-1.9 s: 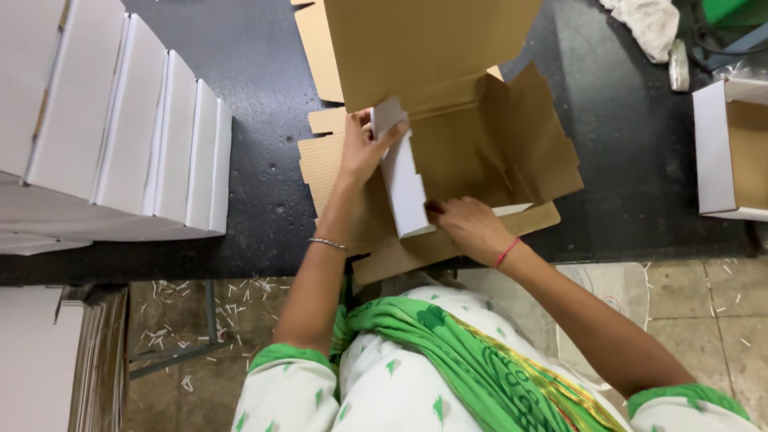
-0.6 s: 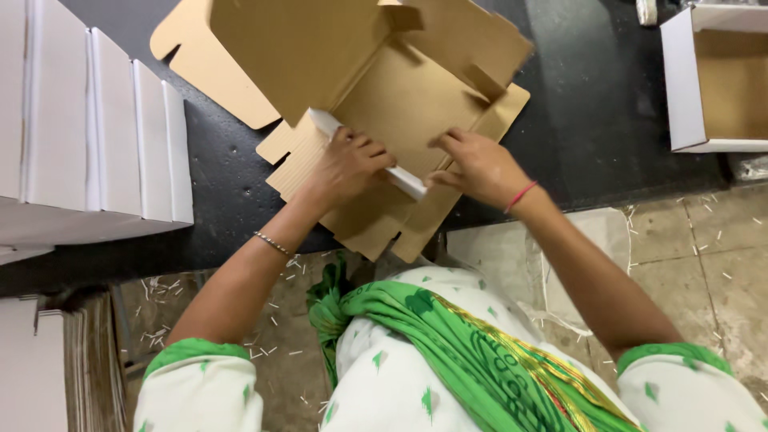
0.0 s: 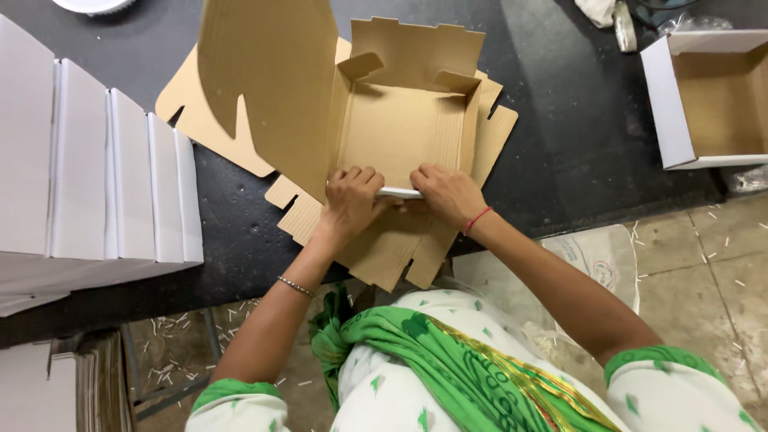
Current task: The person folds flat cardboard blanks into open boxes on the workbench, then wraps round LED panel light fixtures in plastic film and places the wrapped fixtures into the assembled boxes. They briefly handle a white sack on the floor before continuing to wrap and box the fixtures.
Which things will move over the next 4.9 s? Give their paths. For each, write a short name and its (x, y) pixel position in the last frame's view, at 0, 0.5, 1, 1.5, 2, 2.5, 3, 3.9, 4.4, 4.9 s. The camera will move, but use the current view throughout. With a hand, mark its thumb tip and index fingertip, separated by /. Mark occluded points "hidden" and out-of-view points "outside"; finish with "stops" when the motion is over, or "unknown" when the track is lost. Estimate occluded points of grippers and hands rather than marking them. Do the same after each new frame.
white and brown cardboard box: (402, 130) (393, 148) (383, 128) (371, 125) (371, 117) (371, 114) (371, 120) (625, 109) (742, 70) (737, 64)
white and brown cardboard box blank: (294, 180) (294, 180) (294, 180) (294, 180) (294, 180) (294, 180) (294, 180) (294, 180) (363, 147) (356, 149)
left hand: (394, 200)/(380, 188) (320, 150)/(331, 118) (355, 194)/(358, 176) (413, 210)/(379, 173) (395, 195)/(389, 196) (384, 167)/(374, 157) (407, 175)/(393, 172) (459, 215)/(447, 188) (367, 242)/(347, 222) (347, 265)/(313, 261)
right hand: (413, 202)/(425, 190) (462, 174)/(440, 158) (477, 169)/(467, 145) (470, 161)/(443, 144) (472, 156)/(439, 150) (451, 129)/(426, 127) (432, 166)/(419, 149) (636, 169)/(619, 165) (747, 126)/(725, 102) (509, 93)/(514, 72)

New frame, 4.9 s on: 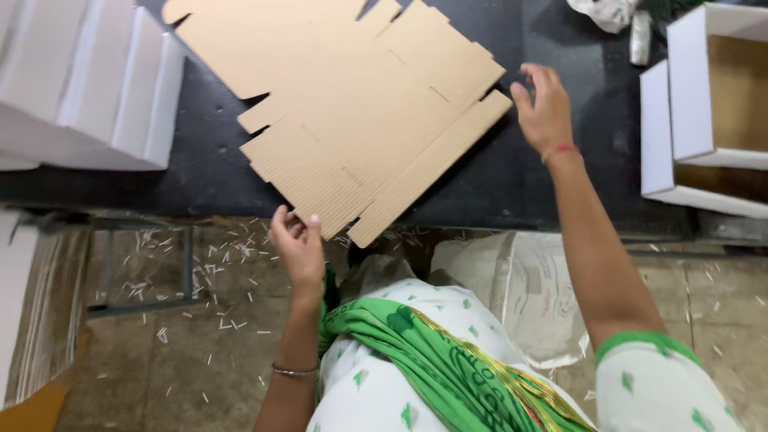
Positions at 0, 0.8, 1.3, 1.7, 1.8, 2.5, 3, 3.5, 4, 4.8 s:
white and brown cardboard box blank: (348, 102) (422, 107) (422, 101) (428, 102) (429, 96) (420, 105) (409, 110) (407, 117) (406, 122) (435, 116)
left hand: (315, 217)/(284, 206) (321, 182)/(324, 170) (423, 200)/(409, 157) (361, 64)/(351, 69) (366, 46)/(363, 54) (382, 46)/(384, 64) (236, 85)/(255, 78) (366, 224)/(353, 186) (356, 198)/(358, 178) (336, 20)/(365, 29)
right hand: (515, 80)/(525, 59) (534, 183)/(538, 163) (408, 191)/(432, 158) (506, 69)/(491, 78) (498, 55)/(488, 65) (460, 65)/(465, 73) (672, 73)/(604, 45) (491, 225)/(493, 210) (403, 252)/(409, 216) (452, 204)/(445, 195)

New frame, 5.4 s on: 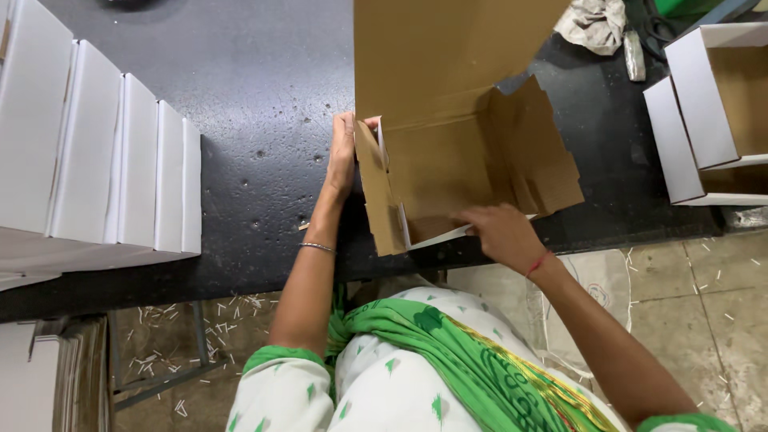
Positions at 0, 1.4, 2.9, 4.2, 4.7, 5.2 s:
white and brown cardboard box blank: (450, 168) (448, 164) (436, 148) (454, 133) (453, 122) (451, 131)
left hand: (347, 116)/(364, 113) (385, 155)/(356, 126) (441, 214)/(424, 209) (446, 213)/(439, 195) (430, 168)/(435, 138) (453, 192)/(436, 190)
right hand: (473, 233)/(451, 216) (434, 241)/(448, 200) (446, 217)/(458, 209) (512, 192)/(499, 184) (512, 157)/(483, 131) (467, 194)/(478, 181)

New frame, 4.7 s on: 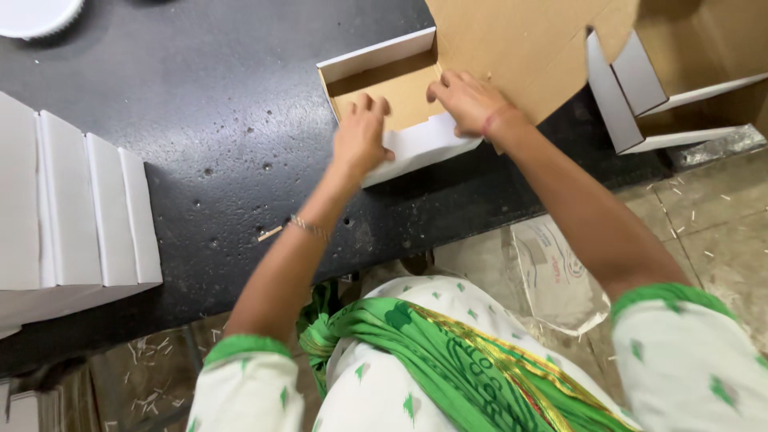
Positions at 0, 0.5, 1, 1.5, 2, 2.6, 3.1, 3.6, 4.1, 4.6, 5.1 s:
white and brown cardboard box blank: (396, 102) (392, 113) (438, 136) (673, 11) (657, 17) stops
round white LED panel light: hidden outside outside outside outside outside outside (191, 1) (341, 182) (283, 18) (286, 82)
round white LED panel light: hidden hidden hidden hidden hidden hidden hidden hidden (283, 166) (298, 175) (252, 199)
left hand: (387, 153)/(386, 123) (413, 172)/(397, 174) (449, 208)/(452, 185) (473, 230)/(474, 200) (309, 226)/(311, 201) (264, 271)/(257, 274) (256, 233)/(231, 223) (244, 231)/(230, 225) (263, 205)/(269, 198) (258, 210)/(262, 215) (218, 239)/(212, 235)
right hand: (464, 128)/(431, 107) (428, 173)/(436, 157) (493, 184)/(478, 175) (731, 55)/(719, 35) (443, 103)/(416, 104) (294, 127)/(290, 133) outside (241, 18)/(242, 4) (395, 164)/(387, 165) (356, 38)/(340, 21) (306, 60)/(300, 51)

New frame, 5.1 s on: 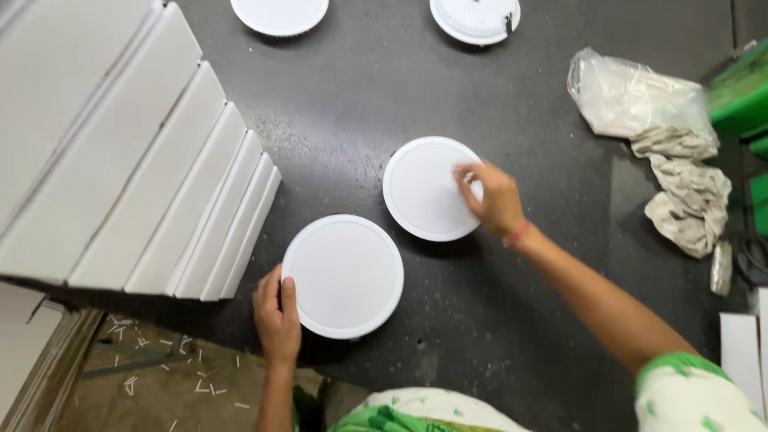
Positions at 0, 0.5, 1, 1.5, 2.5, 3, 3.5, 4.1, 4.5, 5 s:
round white LED panel light: (342, 276) (354, 276) (351, 274) (348, 275) (348, 275) (348, 275) (348, 275) (348, 275) (353, 264) (350, 269)
round white LED panel light: (475, 12) (475, 3) (478, 67) (584, 165) (489, 292) (489, 292) (499, 294) (507, 298) stops
left hand: (286, 280)/(282, 268) (290, 284)/(290, 275) (285, 281)/(284, 270) (274, 274)/(274, 263) (213, 351)/(217, 329) (239, 371)/(239, 351) (431, 288)/(440, 270) (351, 280)/(338, 255) (261, 258)/(287, 230) (308, 255)/(302, 228)
right hand: (460, 173)/(460, 162) (485, 25)/(481, 16) (502, 91)/(495, 83) (609, 201)/(605, 195) (644, 217)/(671, 193) (590, 219)/(596, 202) (445, 322)/(451, 275) (484, 288)/(515, 252) (305, 311)/(296, 264) (363, 293)/(399, 250)

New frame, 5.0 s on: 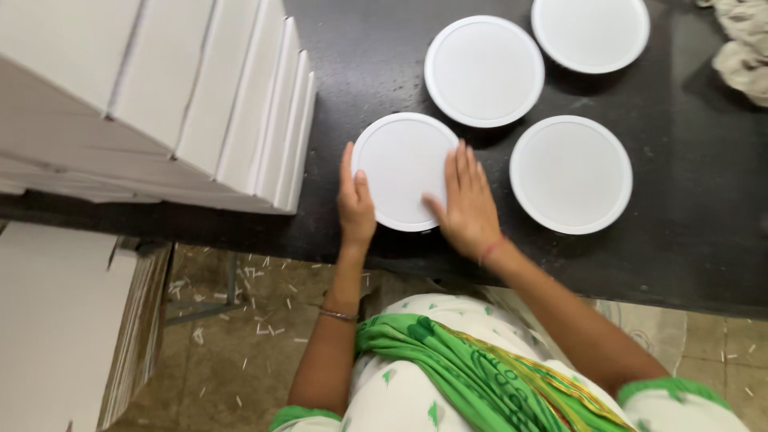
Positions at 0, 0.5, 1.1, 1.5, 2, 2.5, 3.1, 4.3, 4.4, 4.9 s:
round white LED panel light: (484, 71) (484, 71) (487, 69) (459, 43) (459, 43) (459, 43) (459, 43) hidden hidden hidden
round white LED panel light: (590, 24) (590, 24) (590, 24) (590, 24) (591, 20) (583, 28) (590, 24) (565, 178) stops
white woven sack: (636, 336) (636, 336) (636, 336) (636, 336) (636, 336) (636, 336) (636, 336) (594, 368) (588, 371) outside
left hand: (359, 171)/(348, 146) (405, 39)/(420, 52) (422, 83)/(413, 80) (382, 45)/(378, 42) (513, 34)/(514, 50) (514, 43)/(504, 46) (592, 45)/outside (604, 347)/(603, 335) (600, 360)/(600, 349) outside
right hand: (421, 197)/(451, 149) (462, 144)/(447, 113) (460, 63)/(473, 19) (527, 110)/(562, 79) (529, 62)/(521, 23) (589, 12)/outside (651, 332)/(657, 318) (529, 420)/(525, 420) (528, 427)/(525, 425) (602, 414)/(596, 413)

